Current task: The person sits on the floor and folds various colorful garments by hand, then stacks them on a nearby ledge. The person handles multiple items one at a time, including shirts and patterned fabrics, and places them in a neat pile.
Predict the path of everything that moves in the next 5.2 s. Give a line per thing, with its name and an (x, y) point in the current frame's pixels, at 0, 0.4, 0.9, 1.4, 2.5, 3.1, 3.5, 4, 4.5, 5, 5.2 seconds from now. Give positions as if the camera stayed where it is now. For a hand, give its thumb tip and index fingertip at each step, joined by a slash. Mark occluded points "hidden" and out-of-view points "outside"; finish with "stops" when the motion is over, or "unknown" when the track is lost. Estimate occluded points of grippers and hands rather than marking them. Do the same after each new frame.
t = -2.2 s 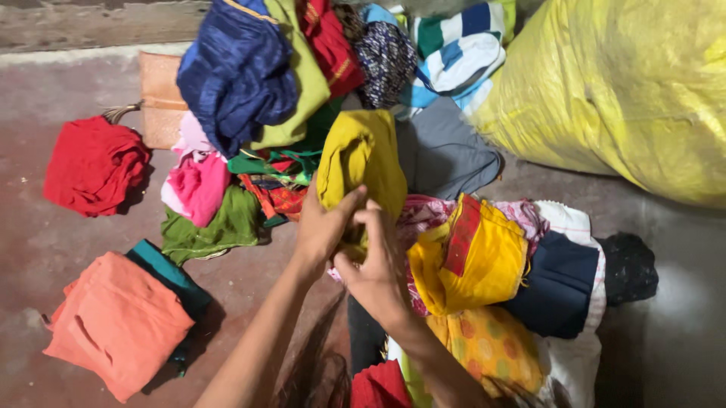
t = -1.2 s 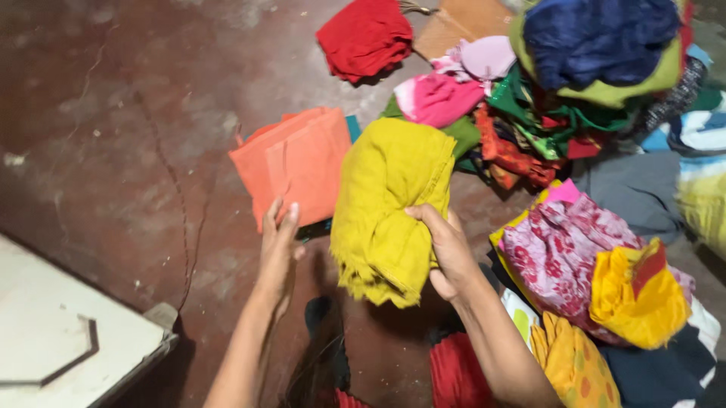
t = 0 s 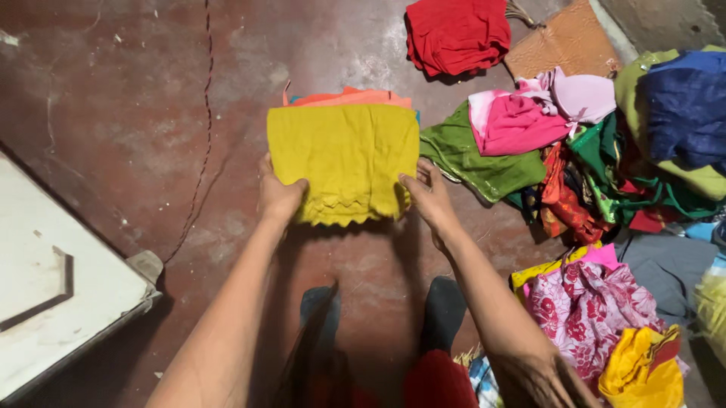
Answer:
mustard yellow folded garment: (343, 161) (340, 147) (339, 143) hidden hidden hidden hidden hidden hidden hidden hidden
coral folded garment: (346, 97) (339, 85) (426, 99) hidden hidden hidden hidden hidden hidden hidden hidden
left hand: (305, 180)/(271, 151) (330, 185)/(295, 152) (267, 184)/(315, 192) unknown
right hand: (401, 176)/(414, 162) (376, 172)/(380, 176) (370, 148)/(361, 150) unknown

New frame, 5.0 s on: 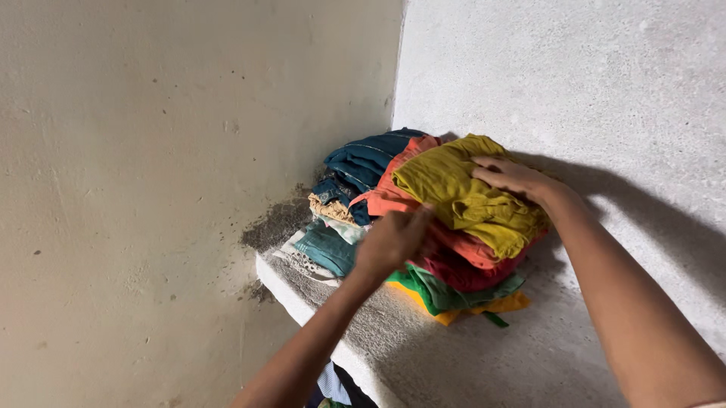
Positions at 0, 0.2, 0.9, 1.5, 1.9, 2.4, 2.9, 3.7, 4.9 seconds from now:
mustard yellow folded garment: (467, 195) (479, 199) (486, 216) (476, 201) (480, 206) (488, 209) (489, 208) (493, 219) (489, 215)
left hand: (431, 208)/(427, 245) (401, 166)/(393, 176) (454, 178)/(445, 185) (503, 185)/(485, 164) (504, 191)/(486, 170) (502, 193)/(491, 172) (492, 193)/(486, 173) (503, 203)/(497, 180) (388, 209)/(385, 180)
right hand: (472, 176)/(478, 160) (486, 180)/(493, 163) (475, 195)/(480, 178) (543, 184)/(546, 178) (495, 271)/(486, 278) (481, 282)/(478, 278) (485, 275)/(482, 271) (505, 163)/(509, 154) (475, 145)/(492, 143)

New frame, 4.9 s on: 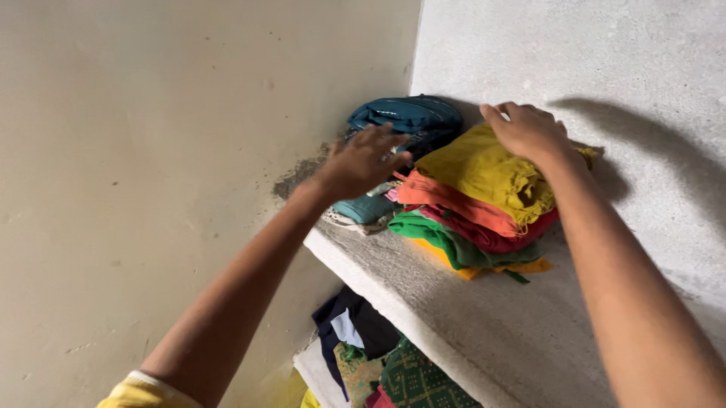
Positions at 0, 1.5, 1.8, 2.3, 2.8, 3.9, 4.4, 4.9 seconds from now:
left hand: (405, 160)/(402, 138) outside outside unknown
right hand: (482, 108)/(499, 108) outside outside unknown

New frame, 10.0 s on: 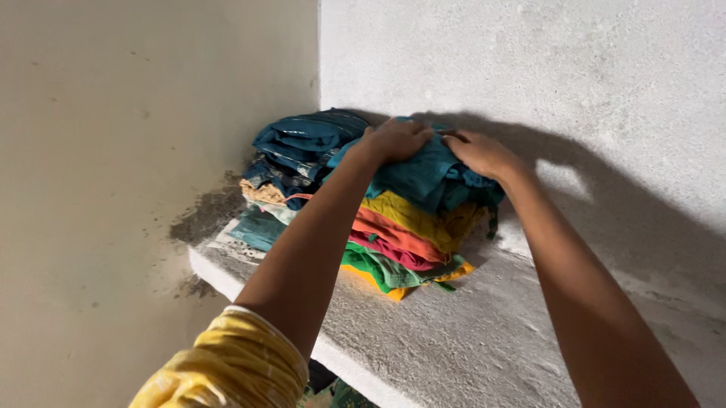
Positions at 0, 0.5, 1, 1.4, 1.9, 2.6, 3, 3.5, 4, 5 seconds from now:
left hand: (433, 133)/(427, 126) (426, 138)/(423, 136) (421, 146)/(418, 142) (418, 144)/(417, 136) (397, 211)/(395, 174) (365, 237)/(351, 193) (362, 241)/(347, 197) (342, 276)/(325, 239) (333, 298)/(338, 276) outside/(326, 374)
right hand: (447, 140)/(446, 140) (449, 142)/(443, 147) (432, 169)/(447, 147) (428, 169)/(445, 145) (433, 170)/(452, 146) (436, 176)/(452, 153) (368, 314)/(396, 279) (362, 311)/(387, 283) (363, 314)/(384, 295) (355, 383)/(359, 347)

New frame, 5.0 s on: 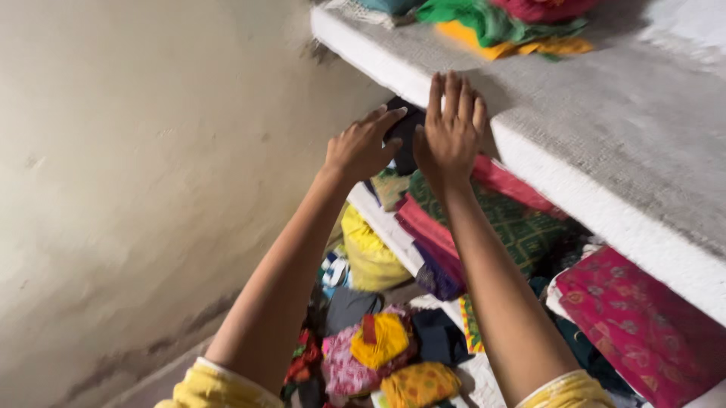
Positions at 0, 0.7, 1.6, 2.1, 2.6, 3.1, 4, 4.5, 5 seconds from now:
left hand: (400, 142)/(402, 106) (207, 392)/(217, 369) outside outside outside/(265, 395) outside/(215, 400) (178, 346)/(180, 339) (256, 309)/(246, 302) (294, 311)/(269, 291)
right hand: (427, 112)/(436, 80) (343, 318)/(340, 304) outside outside outside (388, 310)/(378, 299) (301, 274)/(299, 269) (309, 287)/(310, 278) (305, 299)/(316, 294)

